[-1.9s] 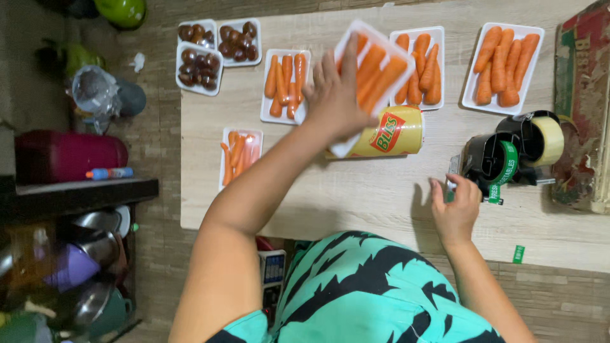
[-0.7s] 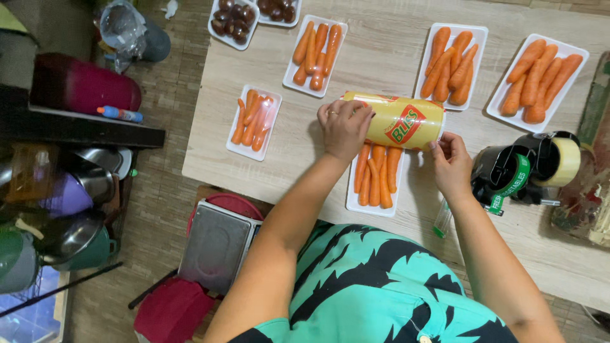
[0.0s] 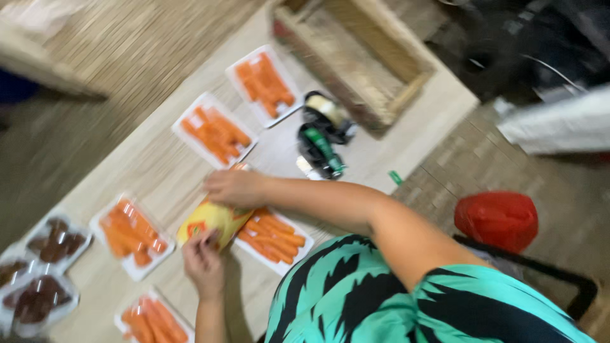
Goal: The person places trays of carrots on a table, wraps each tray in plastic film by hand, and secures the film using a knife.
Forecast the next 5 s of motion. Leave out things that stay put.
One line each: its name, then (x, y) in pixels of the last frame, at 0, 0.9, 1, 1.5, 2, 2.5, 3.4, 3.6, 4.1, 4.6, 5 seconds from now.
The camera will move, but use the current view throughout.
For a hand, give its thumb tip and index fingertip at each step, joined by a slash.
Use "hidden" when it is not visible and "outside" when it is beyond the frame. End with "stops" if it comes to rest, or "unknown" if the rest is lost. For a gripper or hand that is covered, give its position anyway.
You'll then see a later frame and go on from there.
white foam tray of carrots: (271, 238) (271, 238) (271, 238) (271, 238) (271, 238) (271, 238) (271, 238) (271, 238) (271, 238) (271, 238) (231, 269)
yellow roll of plastic film: (215, 215) (214, 212) (213, 212) (183, 265) (215, 210) (216, 216) stops
left hand: (204, 241)/(208, 235) (191, 265)/(193, 262) (189, 276)/(191, 271) (236, 332)/(240, 325) (296, 286)/(283, 287) (301, 271)/(294, 274) (273, 286)/(256, 283) (259, 280)/(256, 281) (254, 274)/(249, 276) (230, 282)/(250, 264) (227, 273)/(248, 242)
right hand: (215, 203)/(218, 202) (241, 217)/(244, 213) (242, 224)/(242, 220) (292, 254)/(288, 255) (322, 246)/(318, 224) (322, 248)/(322, 242) (302, 252)/(296, 240) (294, 233)/(298, 237) (292, 235)/(289, 225) (277, 226)/(274, 223) (254, 215)/(263, 214)

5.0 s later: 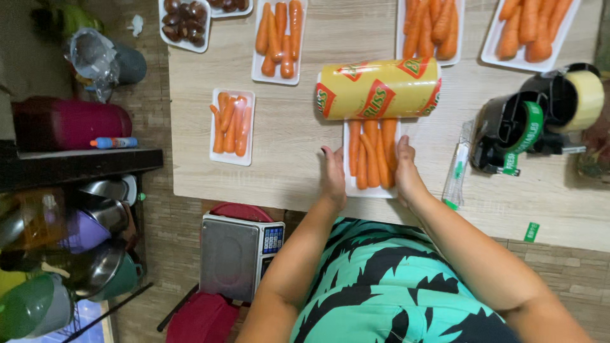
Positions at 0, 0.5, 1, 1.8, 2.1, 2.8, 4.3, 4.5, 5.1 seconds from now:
white foam tray of carrots: (372, 153) (372, 174) (382, 173) (387, 74) (382, 19) (371, 14) outside outside outside
yellow roll of plastic film: (378, 90) (378, 90) (378, 90) (365, 73) (374, 94) (386, 99) (390, 83) stops
green and clear utility knife: (458, 167) (458, 167) (458, 167) (458, 167) (458, 167) (458, 167) (390, 75) (501, 86) (422, 171)
left hand: (319, 147)/(354, 143) (332, 162)/(361, 156) (335, 189)/(344, 167) (297, 60)/(317, 49) (347, 76)/(372, 61) (375, 75)/(365, 68) (391, 31)/(394, 11) (389, 25)/(389, 6) (388, 24)/outside
right hand: (403, 131)/(396, 137) (377, 174)/(397, 175) (377, 200)/(416, 172) (372, 110)/(427, 68) (367, 49)/(409, 11) (430, 95)/(431, 93) (401, 100)/(397, 81) (483, 109)/(487, 92) (376, 129)/(389, 95)

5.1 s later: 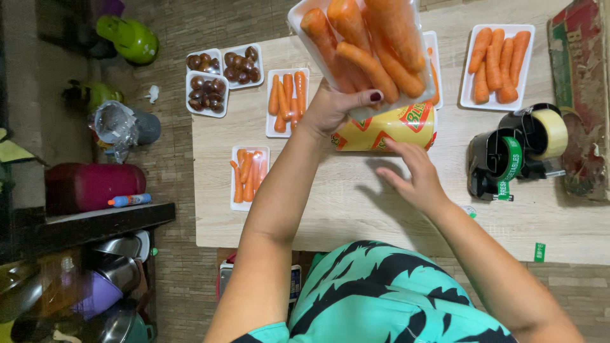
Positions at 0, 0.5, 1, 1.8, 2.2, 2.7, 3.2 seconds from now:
white foam tray of carrots: (364, 50) (346, 139) (407, 250) (393, 270) (417, 272) (396, 247) (385, 184)
left hand: (378, 96)/(371, 62) (365, 182)/(360, 146) (367, 244)/(375, 222) (386, 275)/(399, 246) (386, 284)/(397, 255) (361, 241)/(362, 220) (348, 234)/(334, 207)
right hand: (380, 172)/(387, 144) (406, 183)/(391, 163) (474, 239)/(449, 203) (402, 251)/(400, 243) (388, 221)/(391, 218) (388, 245)/(371, 250) (421, 196)/(407, 177)

